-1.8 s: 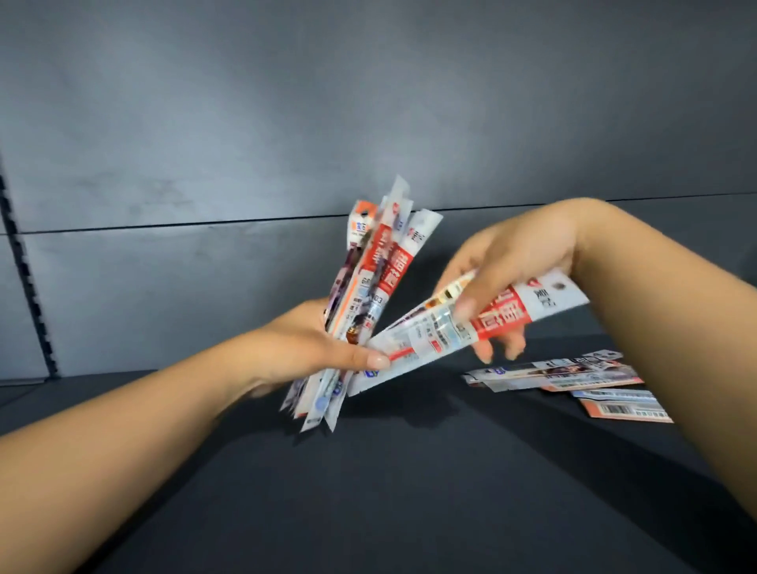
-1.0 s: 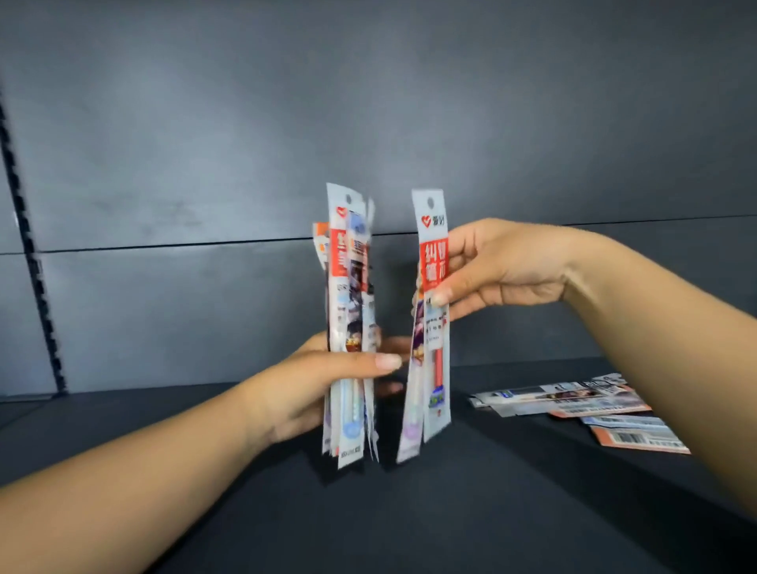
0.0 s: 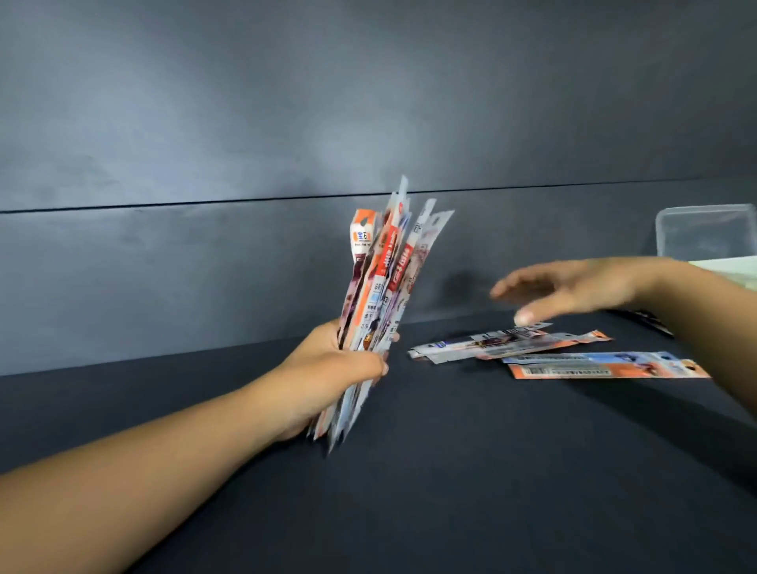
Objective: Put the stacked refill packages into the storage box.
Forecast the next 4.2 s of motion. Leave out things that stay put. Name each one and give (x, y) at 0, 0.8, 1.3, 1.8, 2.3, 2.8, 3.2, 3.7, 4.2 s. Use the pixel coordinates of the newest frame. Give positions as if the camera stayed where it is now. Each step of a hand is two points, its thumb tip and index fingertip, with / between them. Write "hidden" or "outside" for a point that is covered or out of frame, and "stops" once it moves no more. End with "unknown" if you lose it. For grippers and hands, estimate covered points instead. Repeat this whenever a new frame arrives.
large bundle of refill packages: (376, 310) (396, 295) (401, 294) (319, 273) (336, 285) (342, 291) (336, 294) (329, 288) (296, 264)
bunch of orange and blue refill packages: (556, 355) (524, 348) (514, 357) (452, 358) (460, 343) (463, 340) (457, 295) (441, 267) (424, 262)
left hand: (384, 371)/(402, 339) (427, 355)/(413, 341) (437, 349)/(427, 338) (346, 327)/(349, 312) (361, 342)/(365, 325) (374, 355)/(364, 331) (372, 353)/(360, 321) (366, 343)/(359, 321) (368, 282)/(342, 276)
right hand: (514, 340)/(486, 310) (531, 358)/(520, 333) (521, 379)/(514, 372) (451, 382)/(453, 370) (474, 350)/(463, 341) (455, 357)/(455, 351) (439, 316)/(435, 318) (409, 310)/(407, 288) (384, 287)/(383, 283)

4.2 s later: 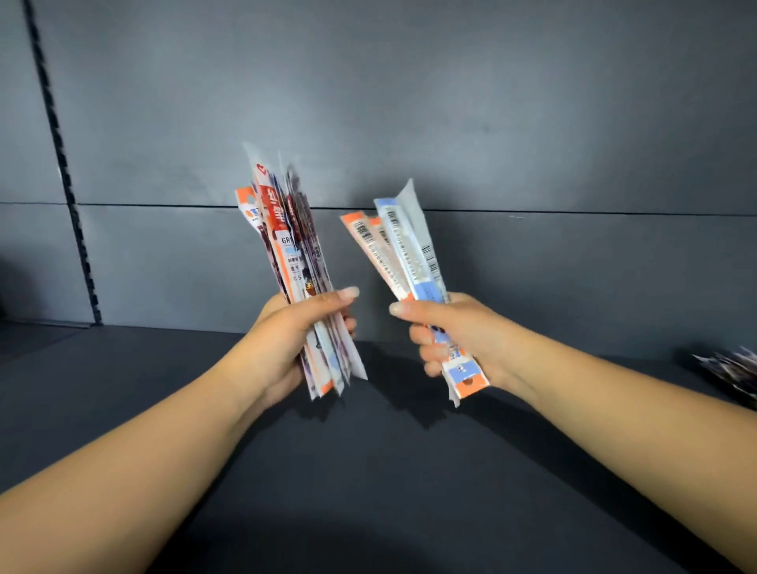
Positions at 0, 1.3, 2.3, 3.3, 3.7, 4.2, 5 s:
large bundle of refill packages: (300, 278) (212, 292) (377, 344) (394, 326) (391, 335) (412, 329) (721, 321)
bunch of orange and blue refill packages: (420, 293) (347, 275) (421, 348) hidden hidden hidden hidden
left hand: (366, 304)/(347, 294) (279, 268)/(284, 268) (405, 420)/(435, 369) (429, 397)/(445, 331) (395, 431)/(429, 394) (437, 393)/(446, 321) outside
right hand: (387, 310)/(388, 306) (292, 278)/(322, 232) (369, 313)/(369, 264) (359, 294)/(366, 264) (359, 349)/(345, 310) (371, 347)/(377, 294) (726, 248)/(618, 255)

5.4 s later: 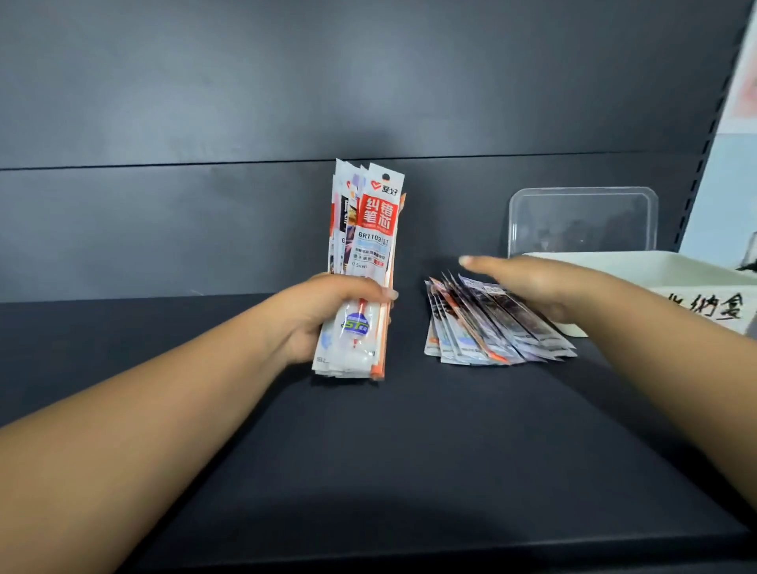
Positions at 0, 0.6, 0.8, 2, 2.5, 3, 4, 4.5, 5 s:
large bundle of refill packages: (361, 272) (386, 295) (405, 296) (433, 236) (432, 248) (425, 254) (418, 260) (429, 265) (441, 264)
fanned stack of refill packages: (491, 322) (491, 322) (479, 327) (485, 289) hidden hidden hidden hidden hidden
left hand: (395, 302)/(395, 294) (417, 303)/(418, 303) (434, 298)/(439, 300) (455, 262)/(456, 225) (446, 307)/(423, 224) (427, 272)/(428, 229) (457, 296)/(463, 246) (463, 303)/(470, 229) (486, 315)/(449, 222)
right hand: (445, 258)/(464, 276) (470, 266)/(480, 286) (448, 264)/(451, 297) (441, 215)/(424, 216) (418, 261)/(416, 219) (422, 243)/(428, 204) (392, 206)/(381, 193) (411, 272)/(398, 207) (387, 261)/(385, 214)

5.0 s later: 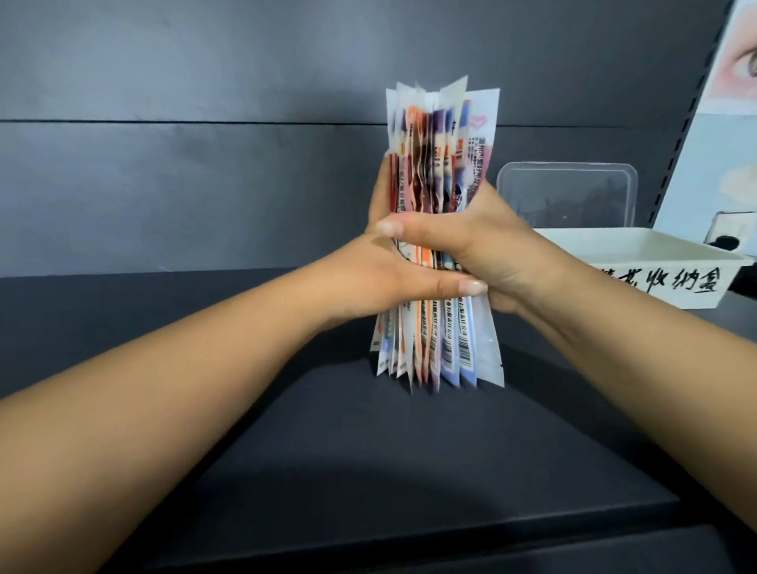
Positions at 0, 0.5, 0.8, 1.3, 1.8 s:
large bundle of refill packages: (435, 237) (453, 229) (446, 222) (448, 233) (627, 134)
left hand: (484, 290)/(441, 193) (504, 327)/(478, 232) (486, 314)/(475, 241) (483, 302)/(481, 251) (671, 216)/(661, 188)
right hand: (380, 233)/(376, 182) (404, 189)/(429, 148) (380, 216)/(420, 158) (395, 226)/(399, 203) (577, 129)/(571, 107)

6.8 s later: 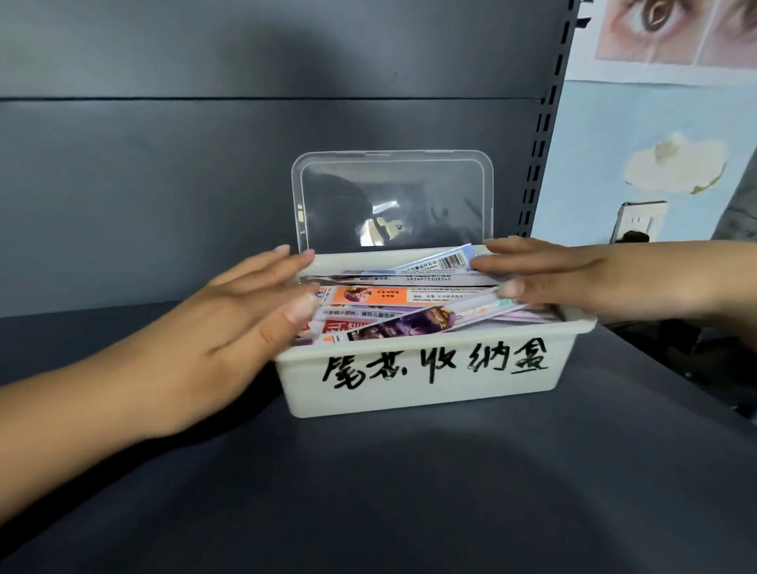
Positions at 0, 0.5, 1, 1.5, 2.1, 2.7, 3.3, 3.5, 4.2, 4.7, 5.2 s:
large bundle of refill packages: (414, 302) (410, 312) (417, 302) (406, 300) (388, 297) (418, 291) stops
clear plastic lid: (393, 207) (393, 207) (393, 207) (393, 207) (393, 207) (395, 205) (407, 185) (418, 243) (427, 283) (418, 278) (417, 274)
left hand: (317, 303)/(333, 264) (338, 315)/(344, 297) (397, 307)/(400, 272) (368, 262)/(386, 251) (323, 311)/(334, 297) (299, 138)/(310, 185) (311, 132)/(340, 154) (328, 266)/(349, 211) (341, 337)/(355, 298) (338, 330)/(336, 303) (378, 291)/(339, 238)

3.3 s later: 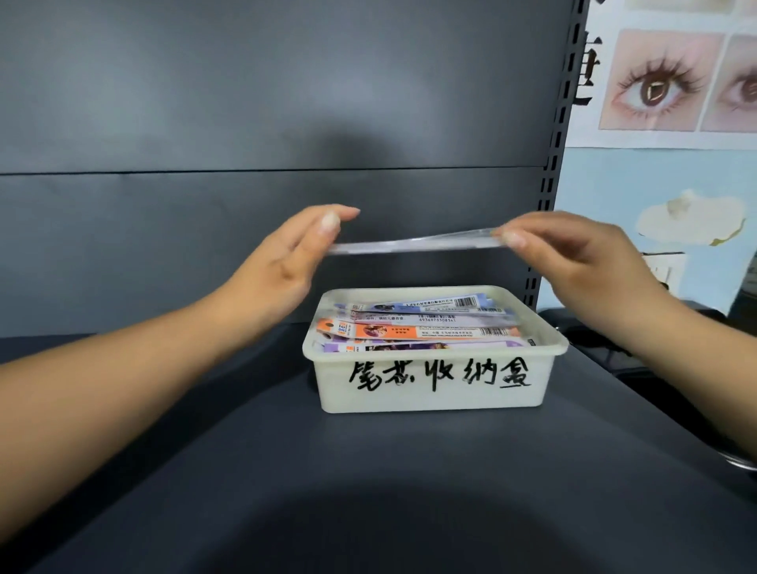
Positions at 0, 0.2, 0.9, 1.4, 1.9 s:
clear plastic lid: (416, 243) (423, 288) (431, 320) (425, 316) (428, 312)
left hand: (345, 206)/(367, 218) (351, 303)/(371, 261) (359, 360)/(373, 329) (358, 355)/(357, 333) (390, 324)/(365, 280)
right hand: (496, 234)/(486, 237) (500, 314)/(486, 271) (525, 343)/(529, 308) (531, 346)/(539, 331) (459, 305)/(458, 284)

